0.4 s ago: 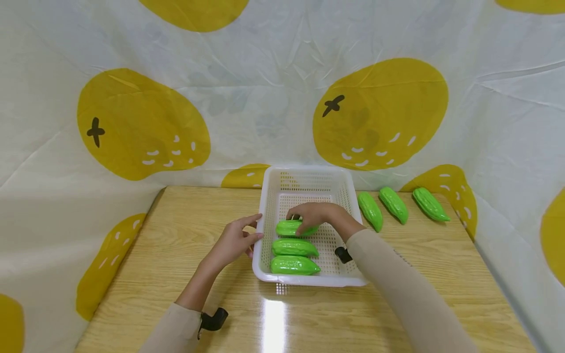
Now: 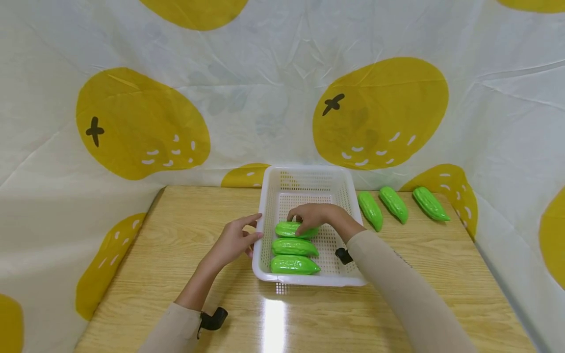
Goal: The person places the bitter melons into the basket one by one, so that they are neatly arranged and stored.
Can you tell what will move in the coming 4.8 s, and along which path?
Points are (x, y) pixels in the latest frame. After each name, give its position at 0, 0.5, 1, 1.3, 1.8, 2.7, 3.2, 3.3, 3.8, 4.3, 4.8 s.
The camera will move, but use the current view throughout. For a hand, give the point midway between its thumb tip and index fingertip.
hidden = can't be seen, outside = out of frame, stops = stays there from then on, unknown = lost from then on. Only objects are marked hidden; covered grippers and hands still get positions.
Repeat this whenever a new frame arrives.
right hand: (297, 232) (296, 232) (295, 232) (295, 232) (294, 232) (294, 231) (296, 226) (297, 224) (311, 200) (340, 184) (372, 187)

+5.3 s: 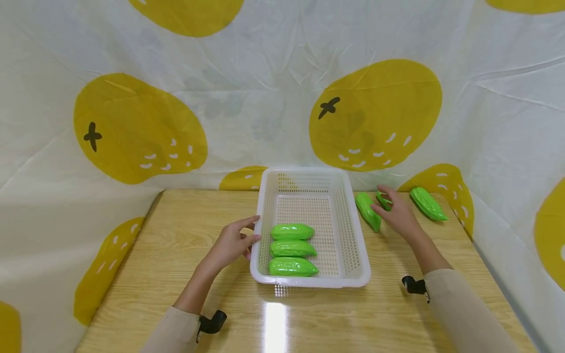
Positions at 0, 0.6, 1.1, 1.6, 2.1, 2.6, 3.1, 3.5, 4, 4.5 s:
green bitter melon: (368, 211) (368, 211) (368, 209) (369, 208) (377, 201) (379, 196) (375, 184) (361, 173) (342, 169) (322, 176)
right hand: (381, 196) (374, 204) (372, 207) (373, 207) (380, 201) (382, 196) (378, 183) (366, 173) (348, 170) (326, 176)

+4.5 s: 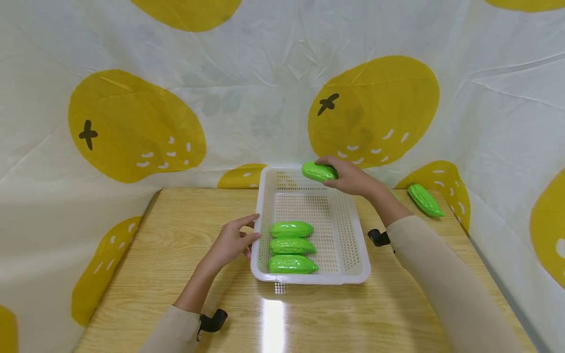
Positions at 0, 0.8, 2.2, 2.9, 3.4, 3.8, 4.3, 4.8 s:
green bitter melon: (321, 173) (302, 184) (292, 209) (292, 213) stops
right hand: (326, 173) (304, 184) (295, 208) (297, 213) stops

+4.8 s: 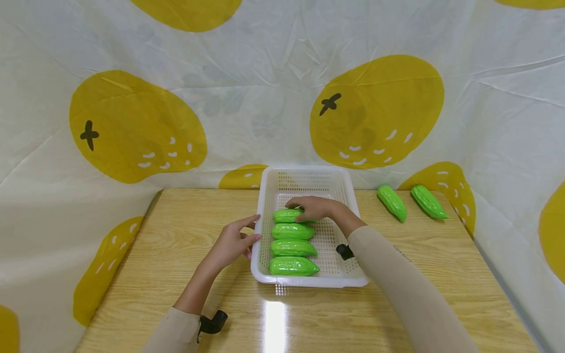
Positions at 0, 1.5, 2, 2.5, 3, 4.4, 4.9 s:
right hand: (296, 215) (338, 176) (375, 178) (392, 186) (397, 194) (398, 199) (401, 194)

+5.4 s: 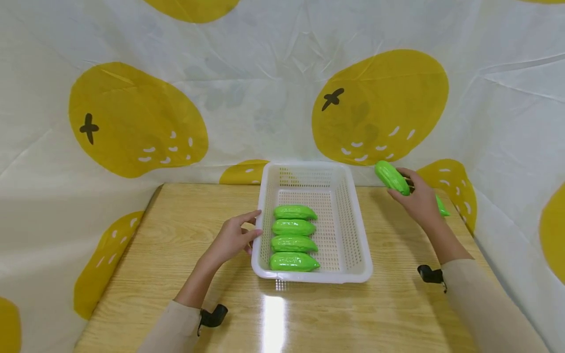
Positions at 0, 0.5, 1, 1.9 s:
green bitter melon: (393, 178) (379, 170) (352, 164) (316, 166)
right hand: (400, 179) (386, 172) (359, 166) (324, 167)

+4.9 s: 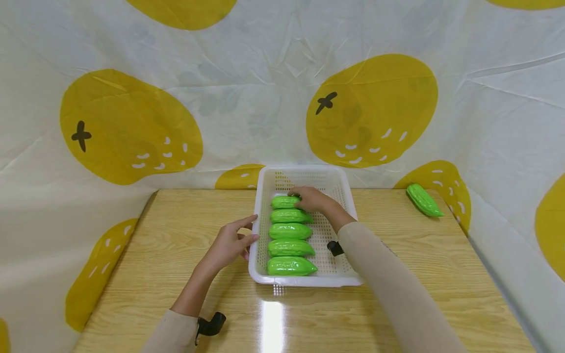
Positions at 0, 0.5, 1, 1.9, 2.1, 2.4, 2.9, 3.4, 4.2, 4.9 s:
right hand: (296, 201) (297, 201) (296, 200) (301, 187) (305, 183) (318, 177) (348, 179) (383, 188) (425, 184) (429, 194)

